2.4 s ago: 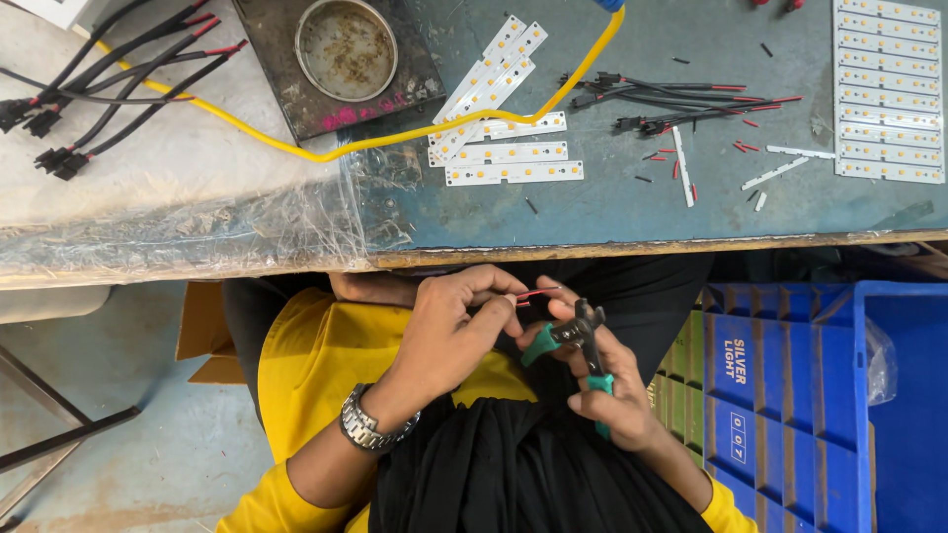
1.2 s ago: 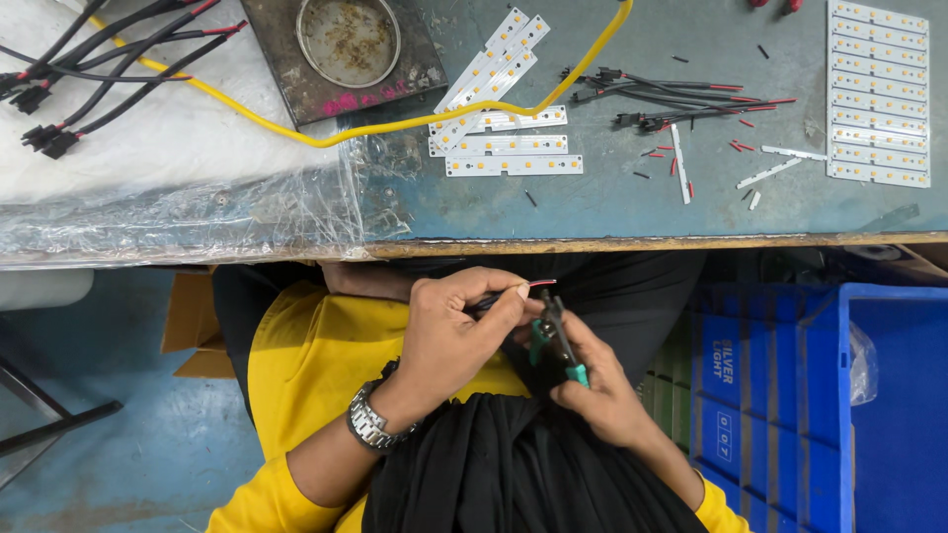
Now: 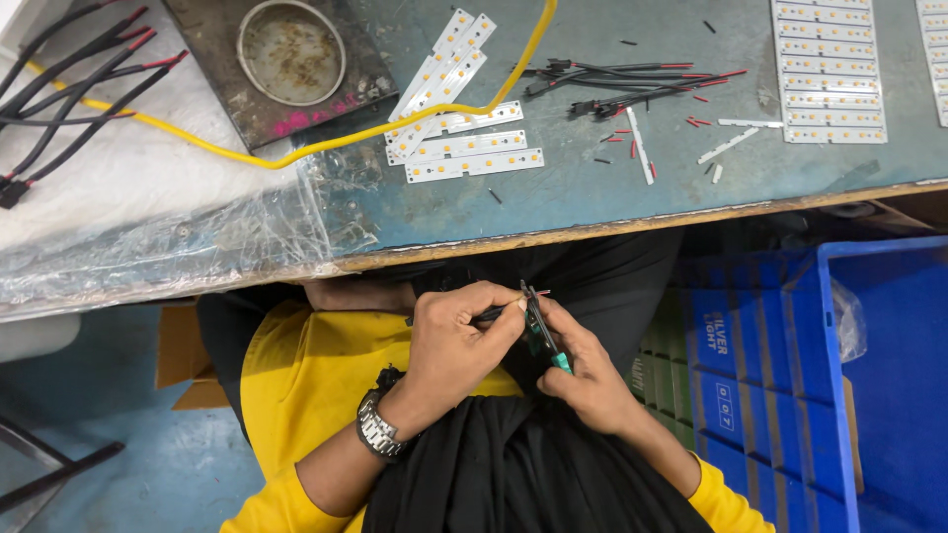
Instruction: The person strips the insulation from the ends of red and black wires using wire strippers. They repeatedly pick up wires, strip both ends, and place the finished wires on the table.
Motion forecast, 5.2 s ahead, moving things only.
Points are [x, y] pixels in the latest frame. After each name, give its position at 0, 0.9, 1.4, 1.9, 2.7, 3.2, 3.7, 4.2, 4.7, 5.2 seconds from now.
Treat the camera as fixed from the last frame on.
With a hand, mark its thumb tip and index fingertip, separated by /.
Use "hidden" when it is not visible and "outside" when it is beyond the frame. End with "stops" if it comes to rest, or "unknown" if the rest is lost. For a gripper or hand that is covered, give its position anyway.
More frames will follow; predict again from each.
green-handled wire strippers: [541, 327] [523, 337] [572, 334] [562, 310] [529, 319] [555, 323] [568, 322] [559, 329] stops
red and black connector wire: [486, 314] [469, 321] [515, 306] [401, 279] hidden hidden hidden hidden hidden hidden
red and black connector wire: hidden hidden hidden hidden hidden [610, 79] [568, 169] [514, 286] [512, 313] [514, 317]
left hand: [519, 305]/[522, 296] [507, 315]/[510, 308] [514, 314]/[535, 300] [415, 274]/[433, 242] [471, 149]/[491, 114] [604, 79]/[593, 73] outside [521, 288]/[528, 269] [522, 316]/[537, 299] [524, 321]/[539, 301]
right hand: [549, 383]/[522, 300] [529, 388]/[506, 307] [569, 381]/[543, 291] [568, 357]/[532, 275] [546, 370]/[501, 294] [569, 373]/[529, 297] [579, 373]/[541, 293] [568, 384]/[533, 298] [565, 387]/[540, 298] [567, 390]/[542, 297]

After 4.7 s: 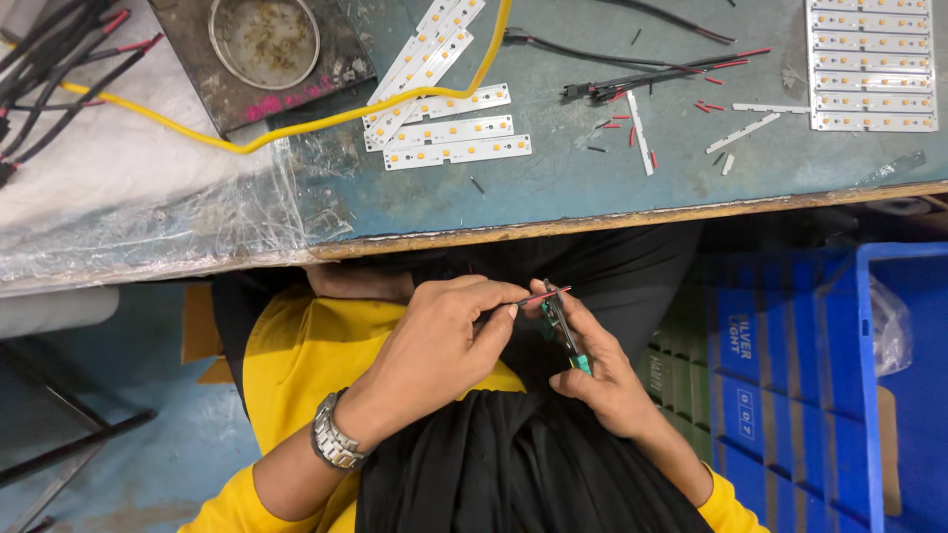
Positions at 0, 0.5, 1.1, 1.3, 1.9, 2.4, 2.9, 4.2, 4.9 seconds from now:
green-handled wire strippers: [561, 326] [561, 329] [560, 330] [559, 331] [559, 332] [572, 323] [582, 316] [585, 318] [572, 339]
red and black connector wire: [501, 308] [503, 312] [513, 313] [517, 313] [518, 315] [504, 312] hidden hidden hidden
red and black connector wire: [659, 13] [659, 13] [659, 13] [659, 13] [659, 13] [659, 13] [659, 13] hidden [556, 281]
left hand: [510, 312]/[528, 294] [513, 316]/[530, 296] [512, 323]/[532, 305] [524, 320]/[538, 306] [525, 319]/[536, 309] [511, 313]/[533, 294] [260, 191]/[260, 188] [808, 23]/[775, 40] [535, 296]/[541, 284]
right hand: [561, 386]/[540, 293] [563, 389]/[542, 292] [566, 393]/[537, 303] [565, 392]/[535, 304] [568, 393]/[542, 311] [575, 389]/[543, 302] [581, 374]/[550, 289] [584, 377]/[558, 292] [578, 393]/[547, 304]

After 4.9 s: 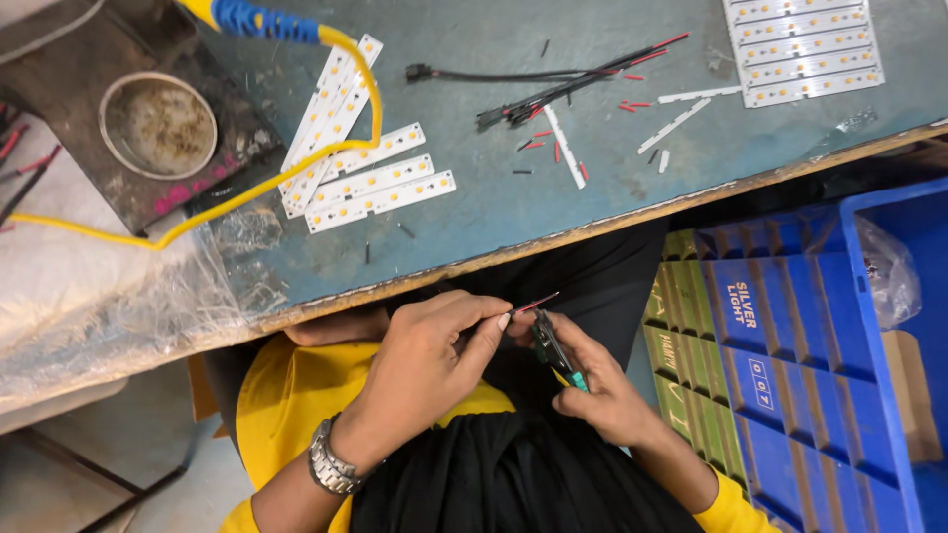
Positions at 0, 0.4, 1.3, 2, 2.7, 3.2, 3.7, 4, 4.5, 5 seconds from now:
green-handled wire strippers: [552, 351] [552, 344] [549, 347] [552, 341] [538, 314] [523, 314] [550, 314] [551, 347] [543, 354] [540, 346]
red and black connector wire: [501, 315] [481, 331] [482, 337] [482, 338] hidden hidden hidden hidden hidden hidden
red and black connector wire: [511, 77] [511, 77] [511, 77] [511, 77] [511, 77] [520, 74] [516, 200] [513, 295] [454, 337] [447, 337]
left hand: [498, 321]/[504, 306] [495, 333]/[504, 319] [493, 338]/[503, 323] [491, 338]/[501, 326] outside [573, 58]/[564, 49] [678, 13]/outside [527, 290]/[529, 275] [488, 335]/[485, 329] [491, 334]/[487, 333]
right hand: [564, 406]/[523, 318] [563, 405]/[522, 313] [564, 406]/[523, 314] [568, 403]/[525, 320] [540, 338]/[509, 280] [525, 326]/[509, 280] [563, 328]/[531, 285] [561, 397]/[530, 318] [531, 397]/[516, 326] [521, 410]/[520, 319]

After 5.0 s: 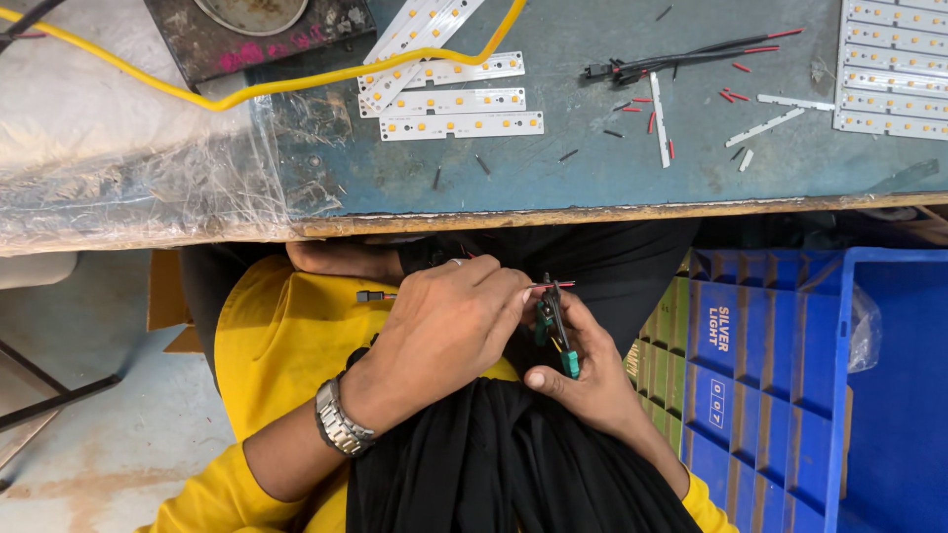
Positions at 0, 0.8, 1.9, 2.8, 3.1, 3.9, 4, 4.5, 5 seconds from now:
green-handled wire strippers: [554, 321] [554, 321] [553, 322] [554, 326] [544, 341] [559, 283] [571, 290] [612, 309] [687, 286]
red and black connector wire: [474, 290] [473, 292] [471, 294] [479, 303] [482, 303] [464, 296] [468, 309] [504, 336] [438, 323]
left hand: [523, 296]/[517, 295] [513, 300]/[520, 293] [513, 307]/[519, 299] [510, 308]/[518, 299] [505, 305]/[514, 302] [500, 300]/[499, 294] [502, 316]/[501, 311] [544, 344]/[546, 348] [480, 328]/[486, 321]
right hand: [525, 380]/[535, 292] [528, 378]/[531, 295] [528, 377]/[529, 309] [520, 367]/[528, 321] [536, 379]/[522, 310] [571, 293]/[543, 281] [598, 297]/[571, 276] [584, 413]/[564, 271] [643, 378]/[661, 244]

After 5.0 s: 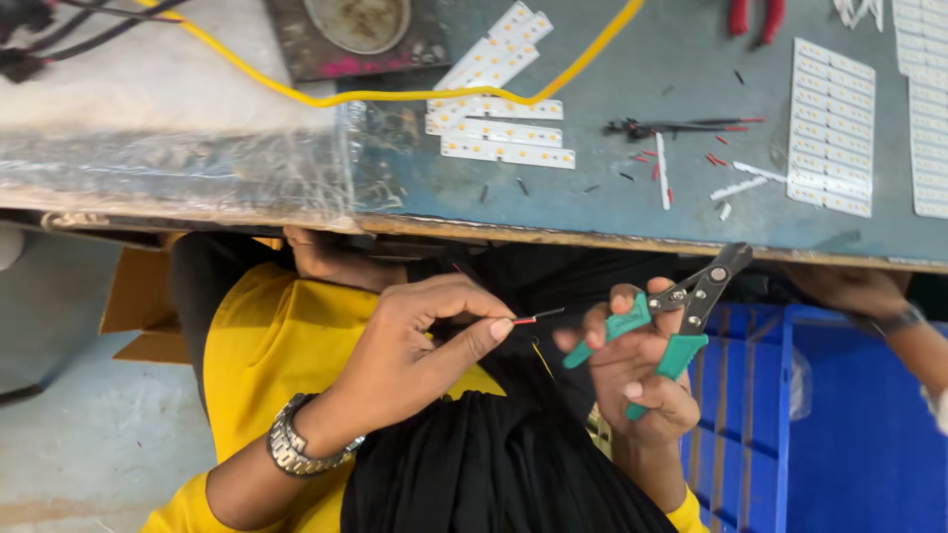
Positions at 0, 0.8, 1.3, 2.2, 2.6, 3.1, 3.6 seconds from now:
green-handled wire strippers: [674, 314] [541, 345] [539, 347] [532, 346] [527, 345] [528, 354] [525, 354]
left hand: [503, 332]/[506, 327] [510, 305]/[515, 302] [512, 315]/[514, 314] [507, 313]/[508, 321] [495, 314]/[493, 315] [493, 319]/[494, 318] [489, 319]/[490, 322]
right hand: [635, 395]/[652, 277] [545, 438]/[522, 318] [544, 435]/[525, 316] [541, 429]/[519, 316] [547, 424]/[517, 318] [550, 426]/[513, 324] [552, 429]/[509, 327]

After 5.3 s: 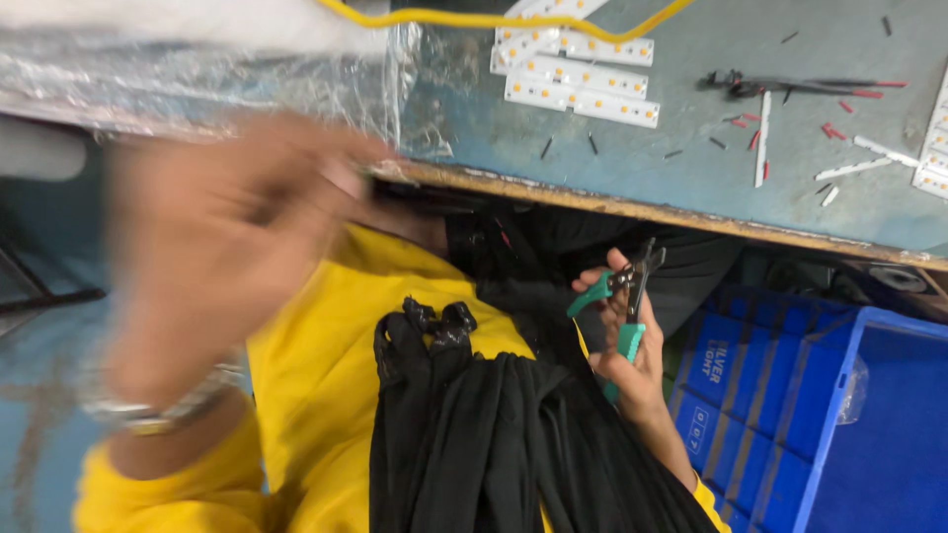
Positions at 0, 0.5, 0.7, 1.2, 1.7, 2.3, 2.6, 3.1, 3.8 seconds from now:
green-handled wire strippers: [628, 290] [610, 286] [605, 290] [608, 307] [632, 294] [621, 291] [613, 299] [572, 310] [565, 307]
red and black connector wire: [797, 87] [797, 87] [797, 87] [735, 81] [627, 169] [474, 292] [500, 282] [499, 269] [486, 277]
right hand: [599, 360]/[613, 254] [582, 347]/[602, 251] [576, 348]/[593, 253] [578, 360]/[597, 268] [602, 356]/[615, 265] [596, 370]/[596, 250] [590, 374]/[586, 259] [566, 384]/[559, 269] [569, 389]/[544, 276]

